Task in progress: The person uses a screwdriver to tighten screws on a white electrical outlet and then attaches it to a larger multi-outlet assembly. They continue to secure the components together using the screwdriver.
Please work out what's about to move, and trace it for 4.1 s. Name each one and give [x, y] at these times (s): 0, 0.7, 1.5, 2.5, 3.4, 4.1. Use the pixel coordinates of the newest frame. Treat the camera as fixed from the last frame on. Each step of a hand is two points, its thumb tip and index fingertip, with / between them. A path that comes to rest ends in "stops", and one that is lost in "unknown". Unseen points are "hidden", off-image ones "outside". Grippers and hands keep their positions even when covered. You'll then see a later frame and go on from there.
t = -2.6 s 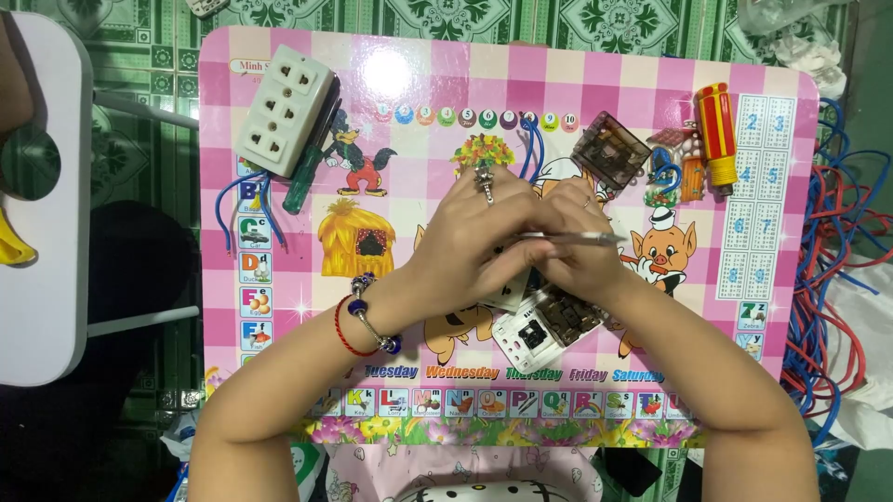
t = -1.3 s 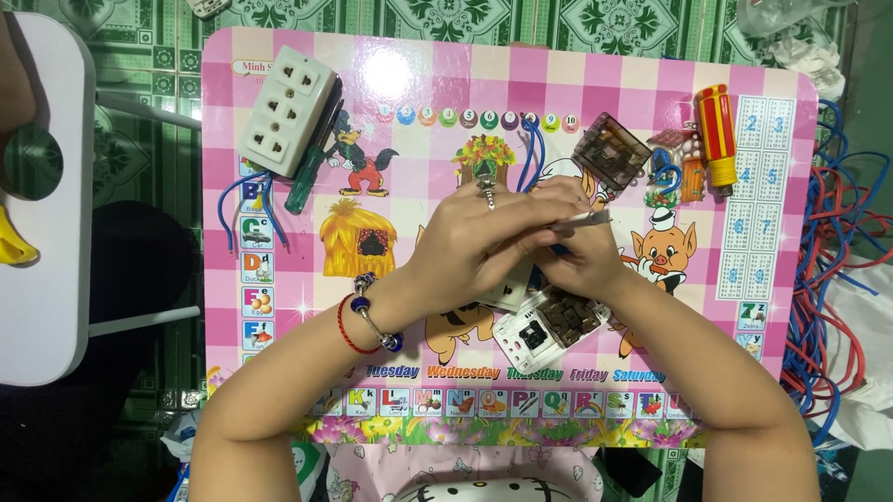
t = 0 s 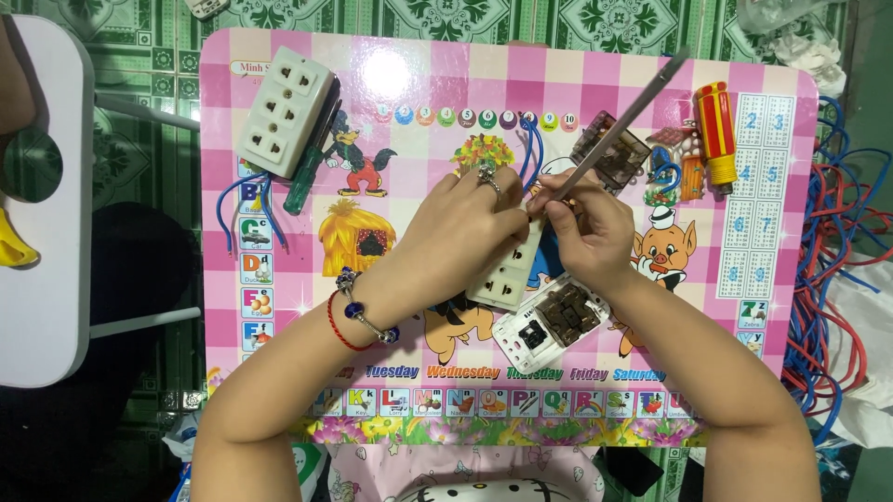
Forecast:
long gray metal screwdriver: [614, 131] [596, 130] [587, 130] [644, 179] [595, 116] [588, 122]
cream three-socket outlet cover: [511, 259] [511, 259] [497, 239] [545, 235] [463, 158] [503, 176]
black outlet base with blue wires: hidden hidden [501, 244] [562, 239] [542, 215] [544, 216]
left hand: [510, 233]/[514, 232] [524, 227]/[521, 208] [437, 199]/[440, 194] [534, 312]/[553, 205] [432, 266]/[446, 118] [502, 288]/[500, 145]
right hand: [550, 199]/[541, 182] [548, 198]/[539, 180] [545, 197]/[536, 180] [579, 240]/[530, 193] [570, 201]/[519, 183] [577, 198]/[535, 183]

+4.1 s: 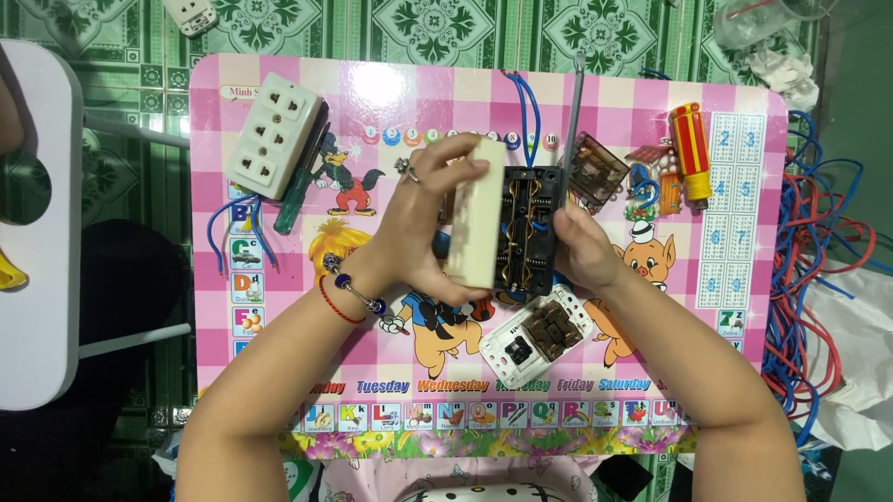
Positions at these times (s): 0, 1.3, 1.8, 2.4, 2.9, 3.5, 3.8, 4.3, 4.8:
long gray metal screwdriver: [569, 139] [566, 146] [567, 148] [571, 149] [545, 182] [588, 158] [597, 170] [627, 207] [644, 201]
cream three-socket outlet cover: [477, 213] [502, 233] [503, 234] [511, 235] [507, 252] stops
black outlet base with blue wires: [529, 230] [535, 236] [535, 237] [540, 240] [532, 258] hidden hidden hidden hidden
left hand: [487, 304]/[482, 168] [515, 309]/[528, 196] [514, 309]/[529, 199] [525, 313]/[534, 190] [516, 329]/[535, 204] [522, 315]/[522, 203] [519, 333]/[529, 199] [433, 258]/[427, 233] [461, 266]/[464, 261]
right hand: [560, 213]/[520, 198] [549, 215]/[505, 206] [550, 213]/[507, 206] [549, 217]/[502, 211] [539, 212]/[519, 250] [558, 204]/[556, 245] [560, 209]/[546, 243] [573, 213]/[550, 227] [585, 214]/[559, 226]

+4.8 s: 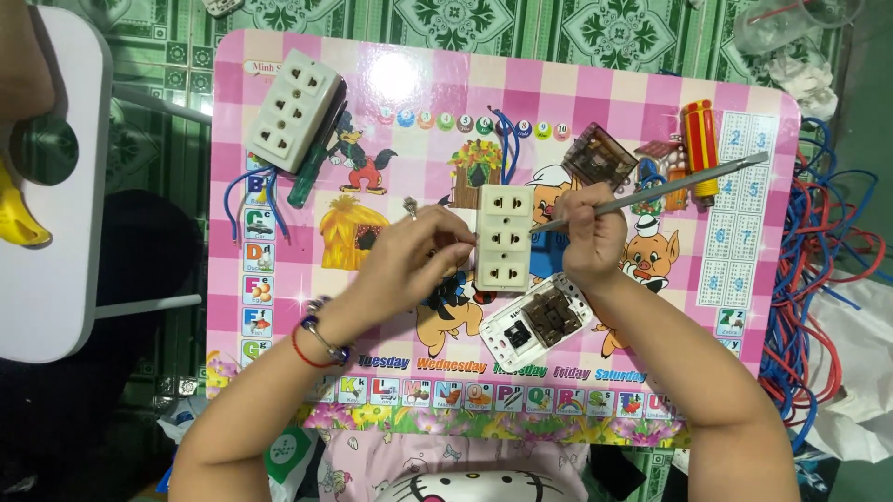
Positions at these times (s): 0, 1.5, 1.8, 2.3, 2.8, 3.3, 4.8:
long gray metal screwdriver: [647, 194] [661, 240] [645, 282] [608, 272] [582, 277] [568, 257] [544, 235]
left hand: [465, 249]/[468, 244] [510, 286]/[509, 261] [514, 301]/[513, 249] [521, 293]/[515, 242] [524, 297]/[515, 245] [510, 258]/[508, 253] [528, 246]/[554, 237]
right hand: [589, 203]/[564, 217] [597, 242]/[568, 250] [565, 283]/[549, 282] [537, 274]/[524, 269] [505, 279]/[511, 262] [522, 261]/[503, 249] [516, 247]/[505, 235]

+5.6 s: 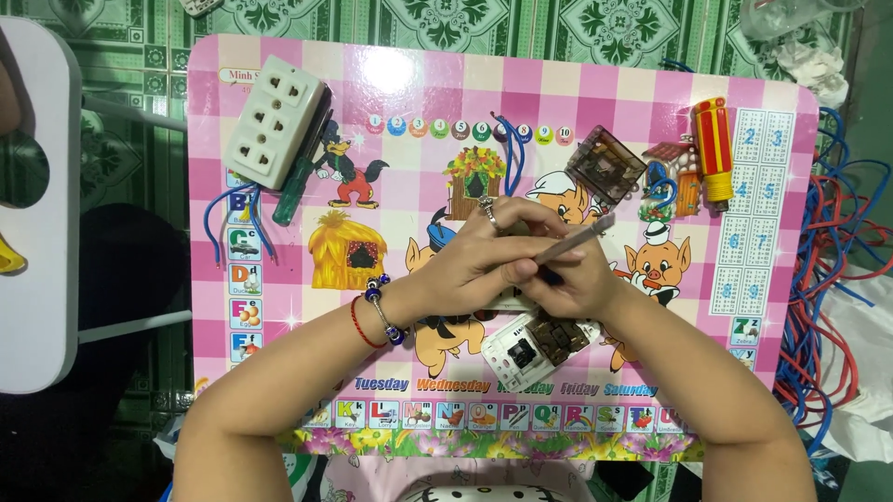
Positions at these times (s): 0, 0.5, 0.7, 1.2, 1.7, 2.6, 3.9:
left hand: [538, 267]/[578, 249] [540, 275]/[576, 250] [540, 283]/[573, 246] [537, 284]/[575, 247] [530, 264]/[575, 249] [534, 263]/[575, 246] [539, 275]/[546, 264]

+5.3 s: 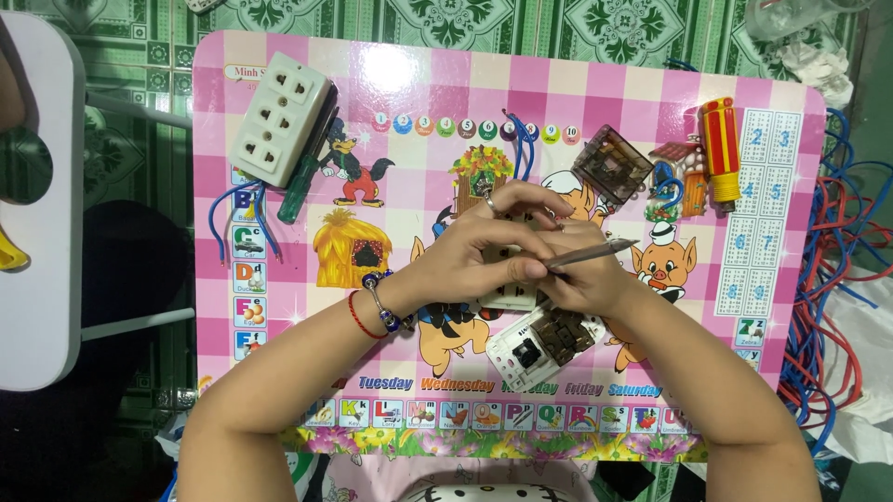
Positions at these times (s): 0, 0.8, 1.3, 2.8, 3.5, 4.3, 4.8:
long gray metal screwdriver: [583, 255] [581, 256] [569, 284] [627, 184] [676, 189] [670, 190] [650, 245]
left hand: [546, 271]/[557, 265] [544, 273]/[554, 269] [544, 290]/[545, 278] [424, 228]/[444, 217] [500, 245]/[515, 243] [514, 243]/[511, 241] [525, 281]/[514, 220]
right hand: [523, 267]/[516, 268] [510, 273]/[502, 269] [518, 276]/[529, 283] [545, 235]/[537, 241] [583, 217]/[559, 219] [578, 219]/[559, 222] [551, 248]/[537, 238]

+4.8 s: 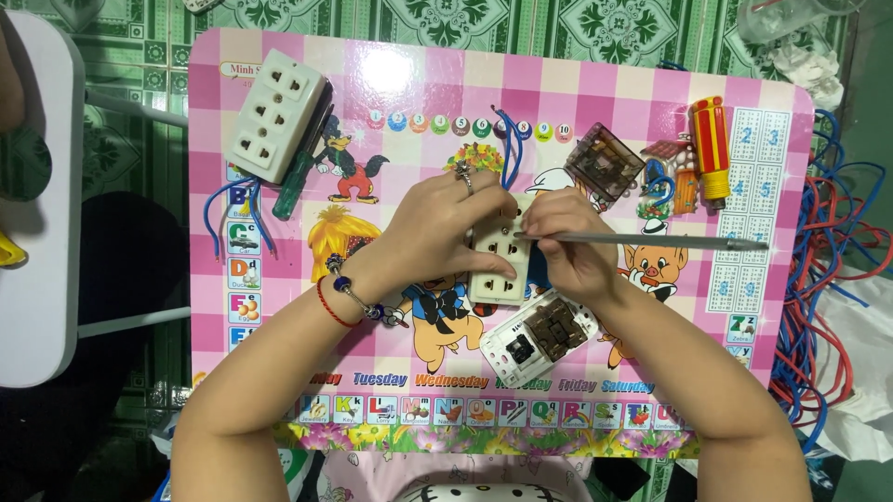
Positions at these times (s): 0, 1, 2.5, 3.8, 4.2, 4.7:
long gray metal screwdriver: [639, 240] [591, 239] [574, 225] [572, 228] [579, 235] [580, 237]
left hand: [517, 277]/[506, 216] [519, 287]/[507, 216] [557, 240]/[562, 229] [541, 235]/[549, 224] stops
right hand: [542, 243]/[529, 234] [508, 237]/[509, 228] [497, 222]/[502, 214] [518, 231]/[504, 213] [515, 233]/[512, 221] [513, 235]/[510, 224]

